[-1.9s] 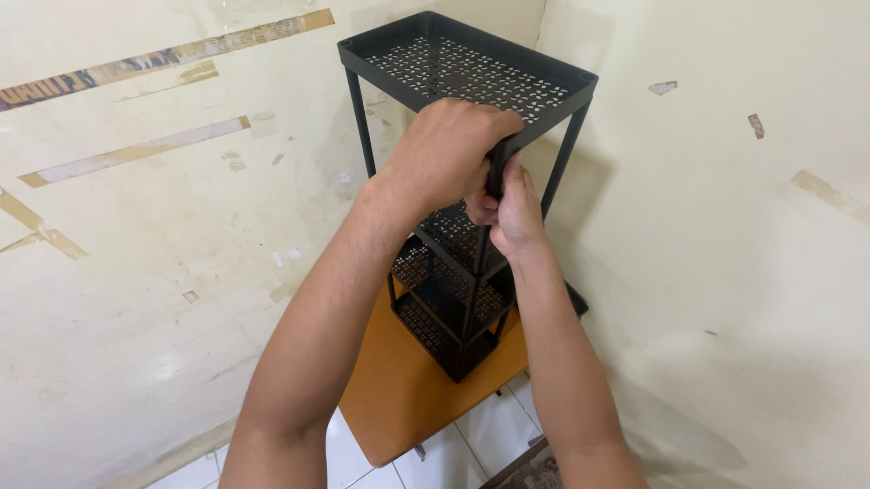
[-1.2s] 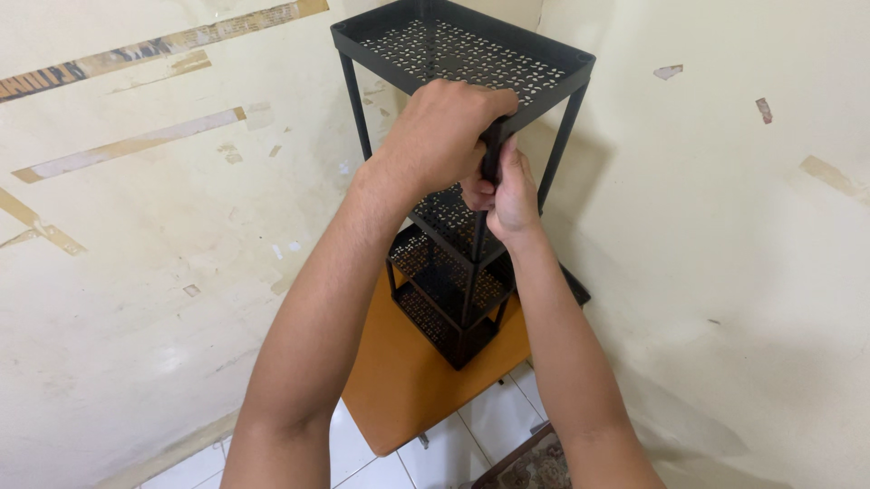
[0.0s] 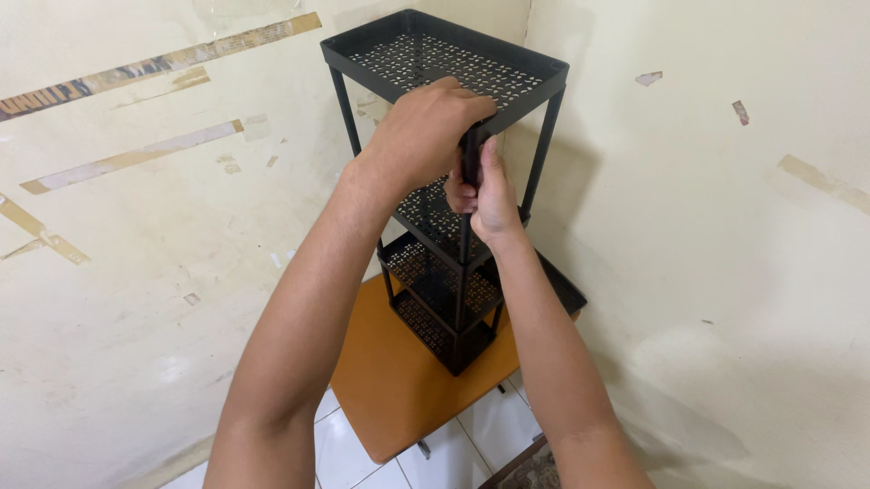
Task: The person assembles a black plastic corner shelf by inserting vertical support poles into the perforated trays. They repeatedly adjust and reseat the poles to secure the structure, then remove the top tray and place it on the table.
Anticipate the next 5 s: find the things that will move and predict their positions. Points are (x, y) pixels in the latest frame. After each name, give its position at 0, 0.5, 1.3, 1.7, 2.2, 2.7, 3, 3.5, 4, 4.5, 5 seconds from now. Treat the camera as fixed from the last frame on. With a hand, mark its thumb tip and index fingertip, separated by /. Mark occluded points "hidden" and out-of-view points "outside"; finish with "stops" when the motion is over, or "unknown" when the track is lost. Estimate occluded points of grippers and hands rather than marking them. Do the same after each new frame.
left hand: (460, 145)/(480, 122) (462, 146)/(472, 127) (459, 141)/(482, 116) (456, 143)/(480, 117) (461, 142)/(485, 120) (465, 147)/(480, 126) (463, 153)/(477, 131) (463, 155)/(474, 131) (462, 148)/(473, 127) (475, 147)/(483, 121) (473, 160)/(491, 124)

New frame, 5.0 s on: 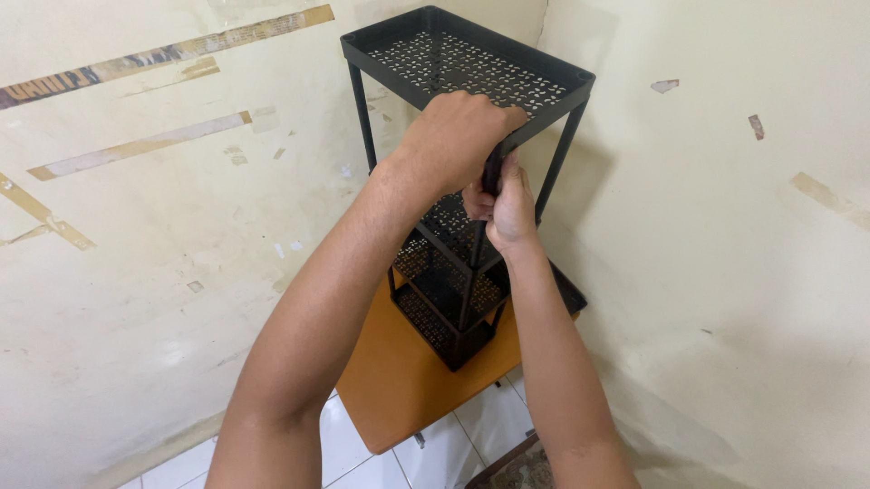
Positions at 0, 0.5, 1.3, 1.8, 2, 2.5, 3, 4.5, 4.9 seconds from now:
left hand: (486, 166)/(505, 131) (487, 156)/(505, 128) (489, 154)/(499, 133) (483, 155)/(496, 130) (483, 154)/(500, 127) (482, 158)/(500, 132) (483, 152)/(499, 131) (491, 153)/(511, 127) (454, 160)/(461, 103)

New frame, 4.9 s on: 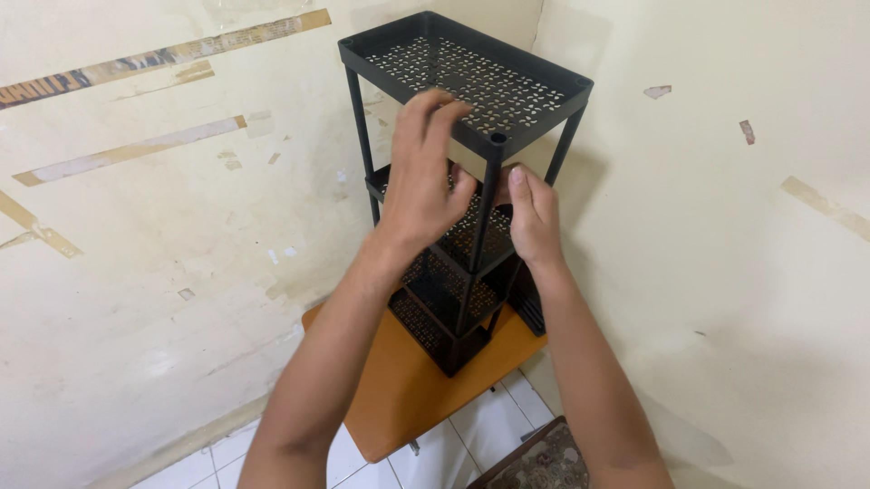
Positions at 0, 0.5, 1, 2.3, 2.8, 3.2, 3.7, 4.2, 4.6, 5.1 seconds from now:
black plastic tiered shelf frame: (455, 239) (445, 239) (435, 242) (426, 236) stops
black perforated plastic tray: (465, 77) (455, 83) (446, 84) (440, 80) (441, 82) (437, 79) stops
left hand: (452, 169)/(460, 112) (444, 151)/(499, 174) (446, 150)/(496, 182) (458, 157)/(493, 192) (458, 155)/(488, 198) stops
right hand: (516, 166)/(492, 182) (512, 165)/(492, 112) (497, 148)/(461, 132) (492, 150)/(458, 132) (501, 151)/(464, 134) (488, 149)/(451, 120) (498, 152)/(462, 129) (492, 148)/(465, 134) (500, 147)/(467, 133) (499, 149)/(467, 135)

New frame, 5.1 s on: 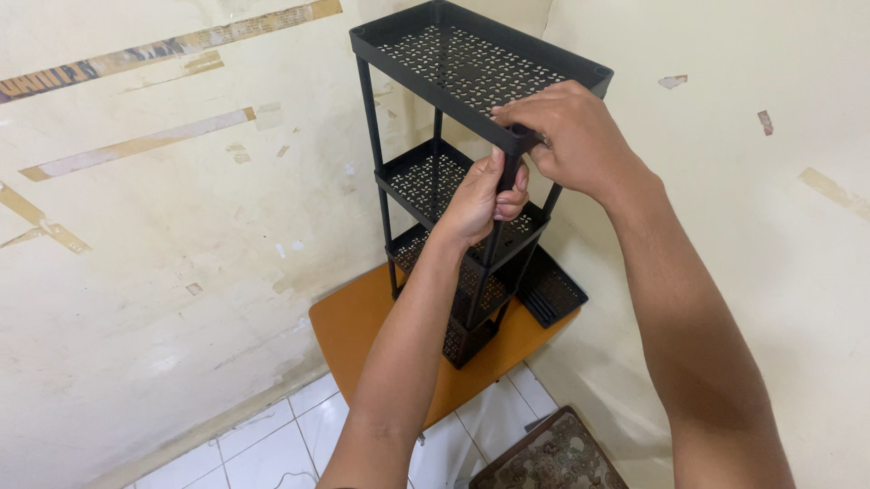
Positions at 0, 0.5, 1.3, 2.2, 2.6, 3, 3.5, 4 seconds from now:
black plastic tiered shelf frame: (461, 225) (467, 227) (480, 224) (492, 229) stops
black perforated plastic tray: (478, 64) (484, 66) (494, 65) (505, 63) stops
left hand: (493, 142)/(518, 186) (495, 141)/(517, 186) (484, 161)/(473, 142) (502, 166)/(544, 116) (507, 172)/(540, 118) (508, 171)/(547, 113) (508, 166)/(539, 116) (507, 169)/(537, 119)
right hand: (531, 137)/(500, 123) (529, 137)/(503, 125) (580, 163)/(590, 129) (551, 145)/(506, 179) (549, 147)/(508, 181) stops

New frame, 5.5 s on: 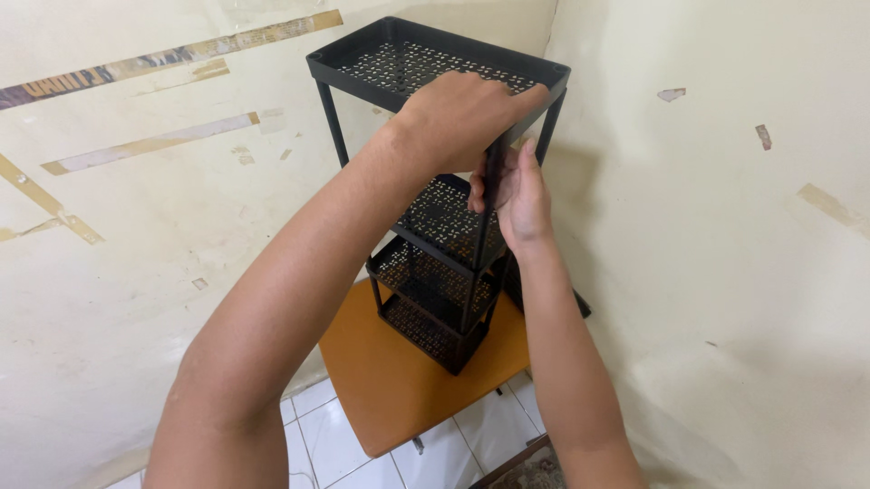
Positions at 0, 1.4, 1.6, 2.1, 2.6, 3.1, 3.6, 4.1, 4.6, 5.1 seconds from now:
black plastic tiered shelf frame: (443, 239) (443, 235) (443, 237) (439, 236) (430, 235) (422, 228) (420, 226) (426, 232) (438, 240) (441, 241)
black perforated plastic tray: (438, 72) (428, 69) (426, 72) (422, 81) (428, 81) (437, 78) (446, 76) (448, 83) (461, 97) (461, 99)
left hand: (476, 149)/(522, 95) (499, 168)/(536, 75) (498, 161)/(535, 70) (374, 160)/(369, 133) (355, 207)/(332, 187) (343, 213)/(342, 197) (343, 234)/(338, 210) (367, 258)/(361, 250) (405, 284)/(393, 274) (420, 289)/(405, 275)
right hand: (536, 142)/(482, 165) (547, 126)/(515, 173) (539, 133)/(506, 172) (473, 233)/(480, 226) (477, 258)/(482, 245) (486, 257)/(502, 233) (507, 239)/(511, 227) (520, 216)/(524, 209) (530, 209)/(531, 200) (529, 202)/(537, 194)

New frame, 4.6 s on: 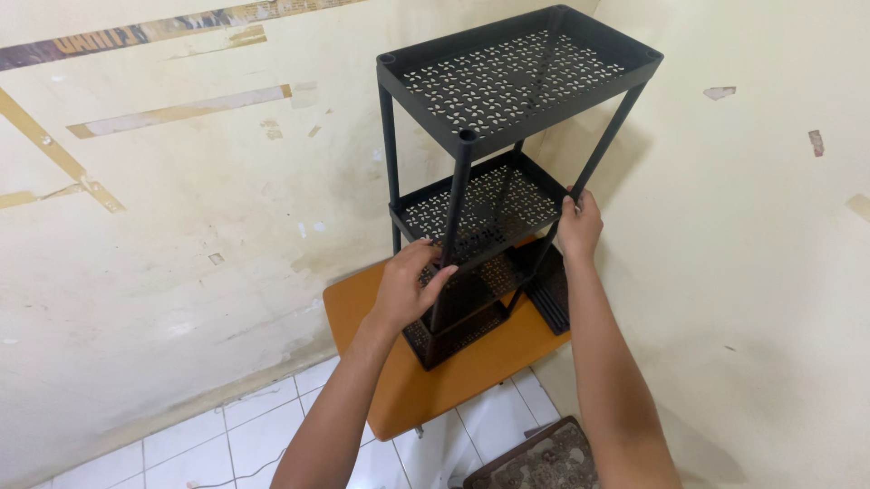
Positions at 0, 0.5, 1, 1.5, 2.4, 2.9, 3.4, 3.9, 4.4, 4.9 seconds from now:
left hand: (453, 267)/(441, 257) (467, 274)/(452, 258) (401, 201)/(388, 175) (404, 210)/(406, 198) (401, 217)/(385, 189) (473, 157)/(529, 98) (515, 167)/(529, 138) (514, 182)/(536, 132) (514, 173)/(539, 132) (507, 182)/(536, 133)
right hand: (568, 198)/(570, 188) (568, 191)/(575, 183) (501, 238)/(537, 219) (490, 238)/(528, 209) (505, 222)/(527, 199) (557, 173)/(504, 180) (557, 162)/(508, 186) (560, 157)/(519, 191) (553, 155)/(516, 187) (557, 157)/(512, 181)

